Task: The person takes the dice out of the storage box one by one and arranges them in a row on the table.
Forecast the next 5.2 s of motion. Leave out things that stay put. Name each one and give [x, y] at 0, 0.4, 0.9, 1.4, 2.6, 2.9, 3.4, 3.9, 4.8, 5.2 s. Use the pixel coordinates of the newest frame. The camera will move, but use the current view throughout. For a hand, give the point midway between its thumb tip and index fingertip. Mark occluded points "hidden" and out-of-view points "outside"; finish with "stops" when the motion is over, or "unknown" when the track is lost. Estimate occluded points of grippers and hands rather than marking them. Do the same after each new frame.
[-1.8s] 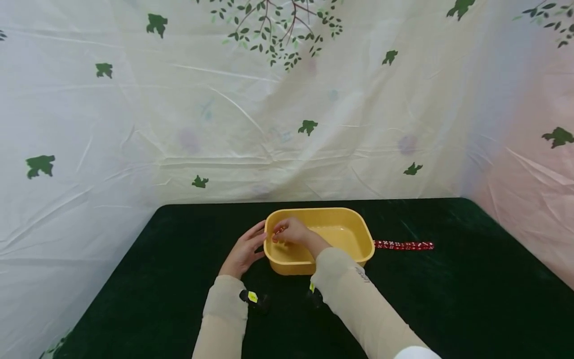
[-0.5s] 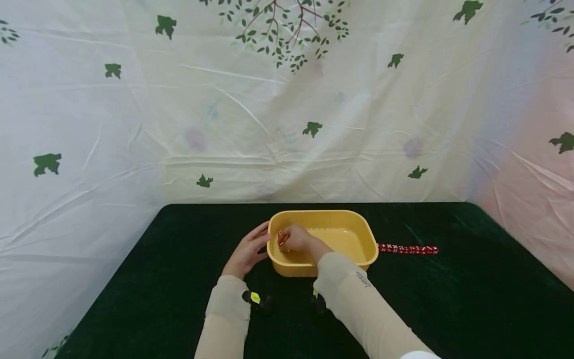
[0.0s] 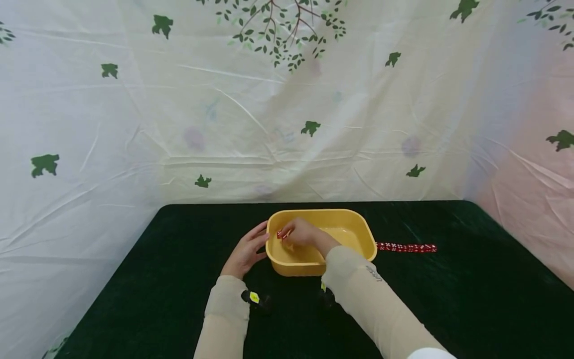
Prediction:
red die with white pips: [285, 235] [294, 227] [318, 213] [350, 205] [421, 221] [435, 232] [441, 244] [437, 246] stops
right hand: [283, 240] [293, 228] [316, 215] [349, 206] [419, 221] [432, 230] [439, 243] [436, 245] [442, 240] [430, 223]

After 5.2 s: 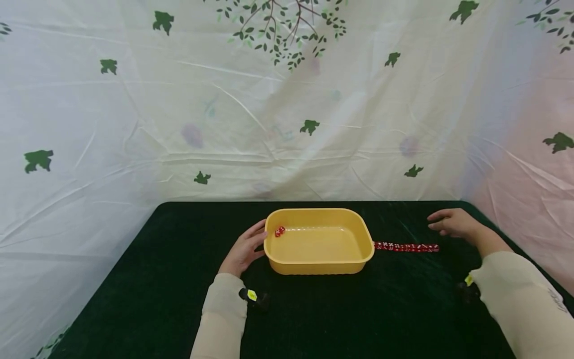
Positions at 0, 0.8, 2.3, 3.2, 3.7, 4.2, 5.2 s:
red die with white pips: [282, 229] [282, 229] [282, 229] [282, 228] [282, 229] [283, 233] [300, 218]
right hand: [428, 222] [382, 193] [293, 213] [281, 228] [282, 229] [283, 236] [299, 219]

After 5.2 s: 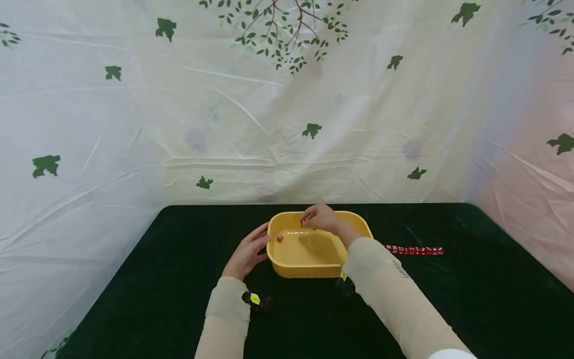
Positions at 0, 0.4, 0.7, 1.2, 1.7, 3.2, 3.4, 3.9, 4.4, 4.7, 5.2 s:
red die with white pips: [303, 222] [317, 212] [334, 205] [370, 206] [402, 212] [446, 248] stops
right hand: [303, 223] [317, 212] [335, 205] [370, 205] [402, 211] [447, 247] [446, 248] [445, 248] [450, 240] [443, 226] [419, 205]

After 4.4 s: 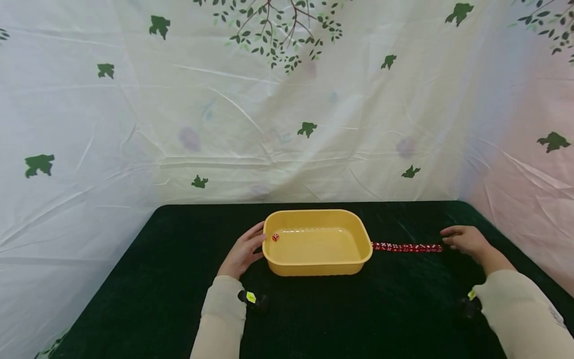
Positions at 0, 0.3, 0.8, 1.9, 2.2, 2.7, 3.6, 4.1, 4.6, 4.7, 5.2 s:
right hand: [444, 237] [437, 223] [413, 203] [340, 195] [316, 199] [291, 210] [275, 232] [275, 240] [275, 242] [275, 242] [278, 237]

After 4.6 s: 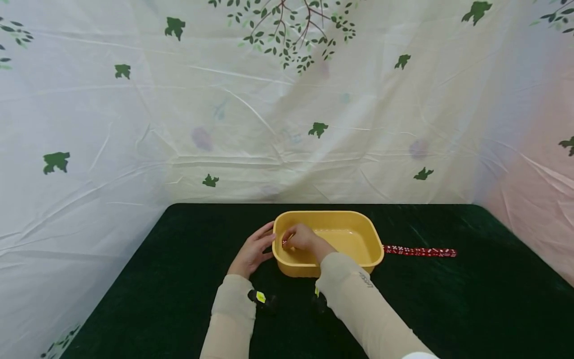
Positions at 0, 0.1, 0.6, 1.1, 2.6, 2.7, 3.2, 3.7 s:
red die with white pips: [285, 242] [285, 243] [288, 238] [297, 223] [379, 205] [388, 207] [417, 215] [447, 228]
right hand: [284, 244] [284, 244] [287, 239] [296, 224] [379, 204] [388, 206] [418, 212] [447, 226]

